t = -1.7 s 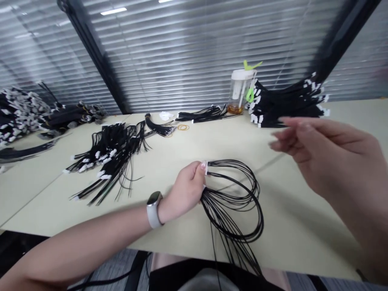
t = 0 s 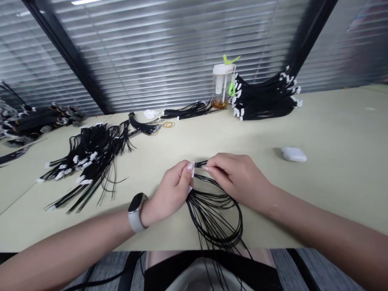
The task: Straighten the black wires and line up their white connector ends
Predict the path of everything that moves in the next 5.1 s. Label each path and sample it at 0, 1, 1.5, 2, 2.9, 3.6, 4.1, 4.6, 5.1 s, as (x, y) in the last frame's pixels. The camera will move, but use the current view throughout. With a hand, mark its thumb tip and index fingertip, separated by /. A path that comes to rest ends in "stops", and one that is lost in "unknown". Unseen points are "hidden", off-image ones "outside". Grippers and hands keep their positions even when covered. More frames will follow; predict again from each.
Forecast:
black wire bundle with white connectors: (215, 202) (211, 187) (211, 188) (214, 192) (212, 195) (214, 197) (214, 202) (209, 186) (209, 188)
left hand: (193, 164)/(191, 182) (184, 158)/(187, 170) (186, 156)/(185, 174) (189, 160)/(188, 176) (188, 163)/(188, 178) (188, 164)/(187, 180) (193, 168)/(191, 184) (184, 154)/(184, 173) (185, 155)/(184, 174)
right hand: (211, 168)/(210, 171) (199, 191)/(209, 206) (210, 193)/(214, 203) (242, 143)/(233, 137) (218, 165)/(209, 159) (217, 171)/(216, 179) (210, 174)/(208, 180) (214, 189)/(233, 202) (215, 199)/(223, 211)

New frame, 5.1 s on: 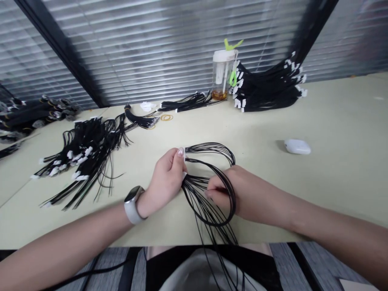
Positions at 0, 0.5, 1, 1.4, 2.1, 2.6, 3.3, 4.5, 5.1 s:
black wire bundle with white connectors: (209, 184) (211, 184) (214, 191) (215, 194) (215, 196) (215, 197) (213, 192) (209, 178) (212, 181)
left hand: (183, 149)/(183, 169) (186, 151)/(184, 170) (189, 156)/(187, 174) (190, 160)/(189, 176) (191, 161)/(190, 177) (191, 162)/(191, 176) (189, 156)/(188, 174) (178, 150)/(183, 164) (181, 153)/(186, 165)
right hand: (216, 194)/(224, 207) (268, 124)/(260, 110) (218, 165)/(219, 173) (217, 168)/(220, 178) (217, 163)/(226, 178) (215, 164)/(227, 180) (215, 166)/(216, 165) (204, 192)/(218, 203) (195, 188)/(211, 200)

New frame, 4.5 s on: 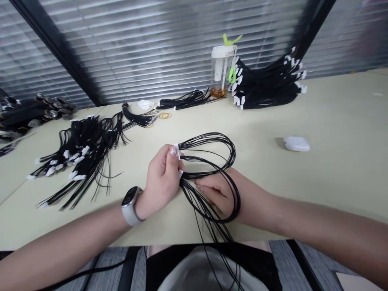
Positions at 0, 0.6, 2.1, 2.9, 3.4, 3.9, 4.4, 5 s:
black wire bundle with white connectors: (208, 176) (211, 180) (209, 185) (207, 185) (209, 187) (209, 190) (211, 192) (207, 178)
left hand: (175, 148)/(181, 163) (179, 151)/(184, 164) (185, 148)/(183, 169) (185, 149)/(182, 171) (186, 150)/(183, 171) (188, 153)/(185, 172) (191, 155)/(186, 174) (179, 147)/(180, 168)
right hand: (203, 191)/(217, 202) (194, 187)/(209, 198) (218, 154)/(208, 154) (213, 162)/(212, 172) (214, 159)/(213, 169) (210, 166)/(208, 171) (208, 168)/(209, 167) (201, 191)/(206, 202)

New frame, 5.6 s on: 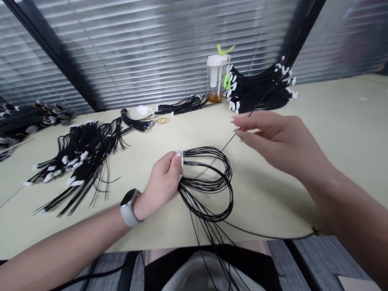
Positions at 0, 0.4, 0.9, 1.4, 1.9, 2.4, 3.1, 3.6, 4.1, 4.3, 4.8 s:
black wire bundle with white connectors: (206, 184) (209, 192) (209, 194) (209, 193) (210, 195) (210, 197) (201, 174) (206, 180) (208, 178) (207, 177) (209, 191)
left hand: (182, 153)/(180, 172) (188, 157)/(185, 176) (189, 158)/(185, 177) (188, 158)/(184, 177) (189, 158)/(186, 176) (191, 161)/(187, 178) (172, 146)/(176, 165) (178, 152)/(179, 170) (178, 150)/(180, 170) (178, 149)/(180, 169) (185, 155)/(183, 174)
right hand: (243, 132)/(235, 129) (235, 134)/(243, 98) (218, 147)/(216, 154) (212, 165)/(214, 172) (208, 167)/(209, 176) (203, 167)/(204, 173) (207, 184)/(227, 196) (195, 188)/(204, 201) (226, 172)/(230, 181) (236, 145)/(229, 144) (215, 161)/(212, 165)

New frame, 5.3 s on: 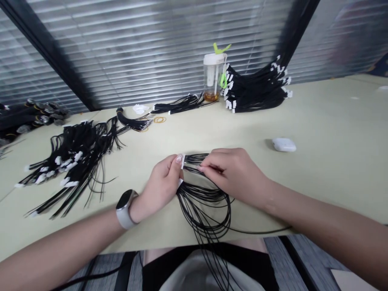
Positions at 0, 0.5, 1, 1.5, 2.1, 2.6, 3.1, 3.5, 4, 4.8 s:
black wire bundle with white connectors: (205, 192) (205, 190) (204, 183) (205, 182) (205, 182) (205, 187) (209, 194) (211, 196) stops
left hand: (183, 156)/(180, 176) (181, 155)/(179, 174) (178, 153)/(178, 171) (179, 154)/(178, 171) (179, 153)/(178, 171) (181, 154)/(179, 173) (185, 162)/(185, 178) (188, 165)/(185, 180) stops
right hand: (204, 167)/(204, 174) (207, 168)/(211, 163) (195, 190)/(210, 200) (199, 189)/(204, 197) (249, 126)/(240, 120) (207, 162)/(210, 169) (197, 167)/(204, 178) (196, 169)/(204, 179) (194, 172)/(200, 180) (203, 171)/(202, 178)

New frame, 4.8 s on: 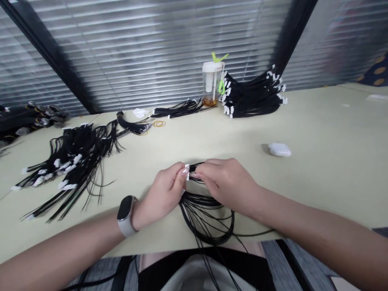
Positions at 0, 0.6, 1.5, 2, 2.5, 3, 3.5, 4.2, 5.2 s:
black wire bundle with white connectors: (207, 201) (209, 203) (206, 192) (195, 174) (202, 180) (202, 183) (203, 181) (202, 188) (202, 190)
left hand: (187, 170)/(183, 186) (188, 171)/(185, 187) (184, 165)/(181, 182) (168, 151)/(170, 168) (174, 159)/(176, 174) (176, 157)/(175, 174) (178, 156)/(176, 173) stops
right hand: (200, 175)/(200, 181) (204, 177)/(203, 180) (203, 162)/(205, 166) (203, 182)/(221, 195) (188, 191)/(196, 207) (223, 179)/(227, 188) (232, 144)/(223, 136) (204, 164)/(202, 168) (201, 167)/(201, 171)

